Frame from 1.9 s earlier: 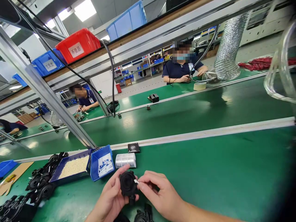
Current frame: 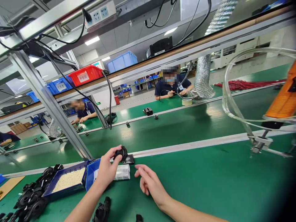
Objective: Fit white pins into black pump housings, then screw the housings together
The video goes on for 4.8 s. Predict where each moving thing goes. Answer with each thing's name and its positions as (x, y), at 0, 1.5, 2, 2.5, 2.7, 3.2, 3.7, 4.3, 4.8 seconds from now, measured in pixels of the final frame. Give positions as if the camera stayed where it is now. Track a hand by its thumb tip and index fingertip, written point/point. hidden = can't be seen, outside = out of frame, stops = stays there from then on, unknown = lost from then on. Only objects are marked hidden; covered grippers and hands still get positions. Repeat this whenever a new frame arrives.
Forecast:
black pump housing: (121, 154) (117, 152) (45, 178) hidden hidden hidden hidden hidden hidden
white pin: hidden hidden hidden hidden hidden hidden (118, 183) (122, 193) (120, 191)
small cream ring: hidden hidden hidden hidden hidden hidden (107, 181) (116, 191) (115, 190)
left hand: (122, 155)/(123, 149) (114, 151)/(111, 142) (36, 176)/(37, 175) (77, 169)/(73, 166) (79, 170)/(76, 169) (77, 166)/(76, 164) (107, 183)/(107, 171) (117, 192)/(116, 181) (115, 191)/(114, 181)
right hand: (139, 167)/(134, 169) (138, 168)/(135, 175) unknown

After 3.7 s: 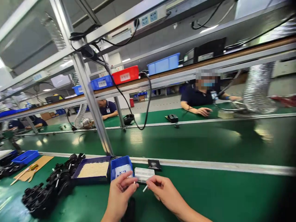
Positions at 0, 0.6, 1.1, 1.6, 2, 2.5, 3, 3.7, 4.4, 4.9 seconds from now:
black pump housing: (130, 210) (130, 210) (130, 210) (130, 210) (130, 210) (130, 210) (130, 210) (130, 210) (130, 210) (147, 210)
white pin: (145, 188) (151, 200) (150, 197) (149, 200) (150, 203) (151, 203) (151, 202) (151, 206) (153, 198) (155, 193)
small cream ring: (135, 183) (145, 196) (144, 194) (146, 198) (146, 198) (146, 199) (145, 199) (148, 197) (151, 196) (154, 191)
left hand: (136, 184)/(133, 172) (148, 197)/(143, 185) (146, 196)/(141, 184) (146, 201)/(143, 183) (146, 203)/(146, 184) (152, 201)/(142, 188) (148, 199)/(141, 184) (150, 204)/(141, 190) outside/(141, 204) (145, 213)/(155, 214)
right hand: (145, 179)/(146, 189) (155, 197)/(153, 203) (154, 197)/(157, 209) (153, 200)/(156, 210) (155, 204)/(158, 214) (156, 205)/(159, 214) (156, 203)/(160, 213) (155, 210)/(161, 221) (153, 200)/(152, 204) (156, 193)/(156, 201)

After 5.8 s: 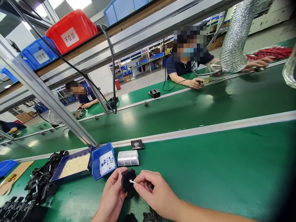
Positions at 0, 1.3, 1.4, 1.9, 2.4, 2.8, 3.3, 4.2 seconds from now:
white pin: (132, 181) (135, 185) (135, 183) (134, 176) (133, 177) (133, 178) (134, 180) (134, 188)
left hand: (125, 173)/(127, 171) (130, 182)/(131, 179) (129, 180)/(130, 176) (125, 170)/(127, 167) (125, 171)/(129, 168) (123, 171)/(127, 167) (127, 177)/(126, 171) (126, 189)/(127, 177)
right hand: (135, 184)/(137, 189) (135, 186)/(145, 194) (134, 185)/(143, 193) (135, 177)/(132, 185) (135, 178)/(131, 182) (135, 180)/(134, 189) (136, 184)/(141, 189) (134, 191)/(141, 195)

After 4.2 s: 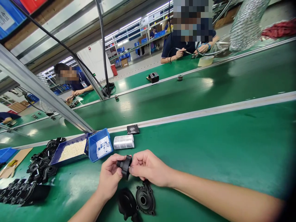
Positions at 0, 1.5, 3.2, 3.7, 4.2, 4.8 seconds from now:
black pump housing: (125, 166) (131, 125) (45, 153) hidden hidden hidden
left hand: (122, 169)/(123, 159) (133, 123)/(132, 114) (48, 146)/(44, 147) (84, 143)/(83, 142) unknown
right hand: (129, 170)/(136, 173) (136, 147)/(131, 159) unknown

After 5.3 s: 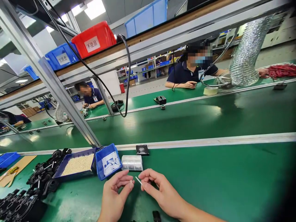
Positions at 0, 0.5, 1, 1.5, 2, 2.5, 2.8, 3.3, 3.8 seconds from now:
black pump housing: (156, 217) (156, 217) (156, 217) (156, 217) outside (131, 186) (133, 187) (133, 191) (135, 193)
white pin: (139, 180) (137, 188) (138, 186) (137, 193) (143, 170) (138, 185) (137, 189) (138, 193) (140, 194)
small cream ring: (131, 181) (133, 185) (133, 186) (138, 177) (142, 169) (137, 184) (136, 188) (137, 192) hidden
left hand: (133, 184)/(129, 172) (134, 186)/(131, 172) (134, 187)/(130, 173) (135, 191)/(135, 179) (148, 216)/(151, 206) (132, 181)/(130, 175) (128, 178)/(130, 175) (131, 190)/(132, 185) (134, 193)/(134, 188)
right hand: (141, 181)/(139, 181) (140, 186)/(138, 182) (144, 183)/(142, 180) (139, 194)/(137, 197) (143, 172)/(141, 177) (141, 187)/(140, 195) (140, 191)/(139, 198) (141, 196)/(148, 204) (141, 197)/(149, 205)

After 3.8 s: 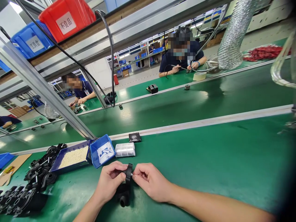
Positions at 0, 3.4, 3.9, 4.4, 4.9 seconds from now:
white pin: hidden hidden (134, 163) (131, 162) (128, 161)
left hand: (127, 174)/(127, 171) (86, 143)/(83, 139) (125, 163)/(123, 157) stops
right hand: (133, 177)/(141, 182) (103, 150)/(104, 150) (132, 154)/(135, 160) (131, 155)/(133, 160) (130, 157)/(131, 160)

